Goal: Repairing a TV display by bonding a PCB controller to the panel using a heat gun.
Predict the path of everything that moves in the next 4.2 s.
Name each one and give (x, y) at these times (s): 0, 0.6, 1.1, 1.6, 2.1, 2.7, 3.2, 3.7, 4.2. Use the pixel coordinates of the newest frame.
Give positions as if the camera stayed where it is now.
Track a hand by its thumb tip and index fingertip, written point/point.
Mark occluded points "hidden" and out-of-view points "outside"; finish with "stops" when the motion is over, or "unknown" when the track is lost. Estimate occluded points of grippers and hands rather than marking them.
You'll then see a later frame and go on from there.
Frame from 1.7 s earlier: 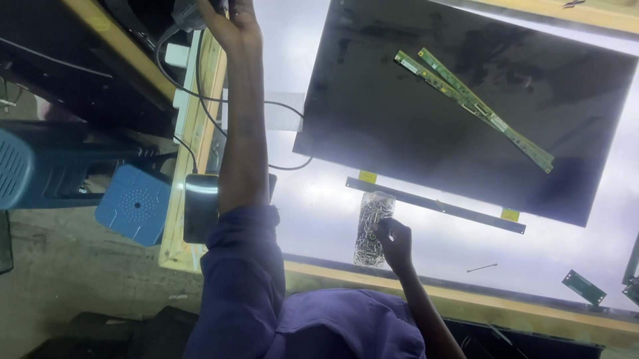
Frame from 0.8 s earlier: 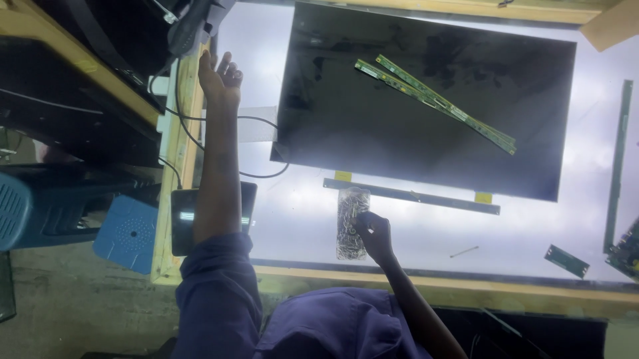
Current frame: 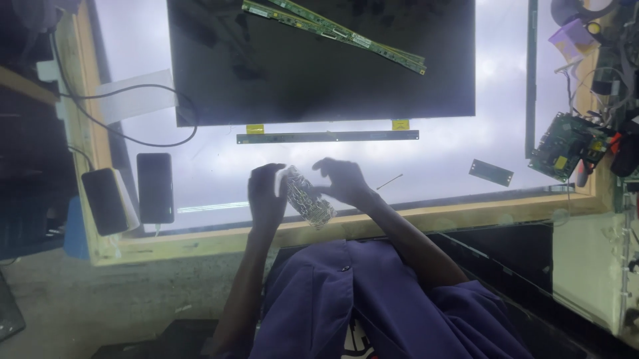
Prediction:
long narrow green PCB strip: (329, 137) (332, 146) (448, 48) (483, 42) (357, 64) (394, 21) (509, 49) (508, 58) (508, 58)
left hand: (282, 177)/(283, 167) (313, 207)/(307, 187) (333, 188)/(333, 181) (356, 180)/(359, 177) (356, 179)/(359, 174) (333, 183)/(333, 172) (335, 190)/(337, 181) (337, 191)/(338, 182) (341, 192)/(344, 183)
right hand: (310, 187)/(316, 167) (355, 148)/(355, 143) (473, 103)/(475, 93) (490, 85)/(495, 70) (375, 82)/(378, 61) (422, 99)/(428, 85) (505, 75)/(514, 64) (500, 71)/(542, 47) (377, 55)/(385, 41)

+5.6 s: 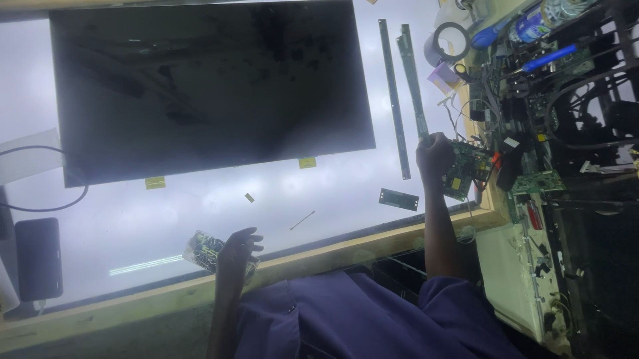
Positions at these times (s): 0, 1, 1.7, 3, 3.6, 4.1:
left hand: (249, 242)/(256, 230) (243, 232)/(245, 221) (218, 200)/(221, 188) (233, 169)/(236, 159) (238, 164)/(241, 153) (250, 164)/(254, 151)
right hand: (426, 141)/(426, 145) (288, 173)/(277, 163) (295, 177)/(288, 163) (283, 170)/(274, 152) (282, 160)/(273, 143) (283, 158)/(274, 142)

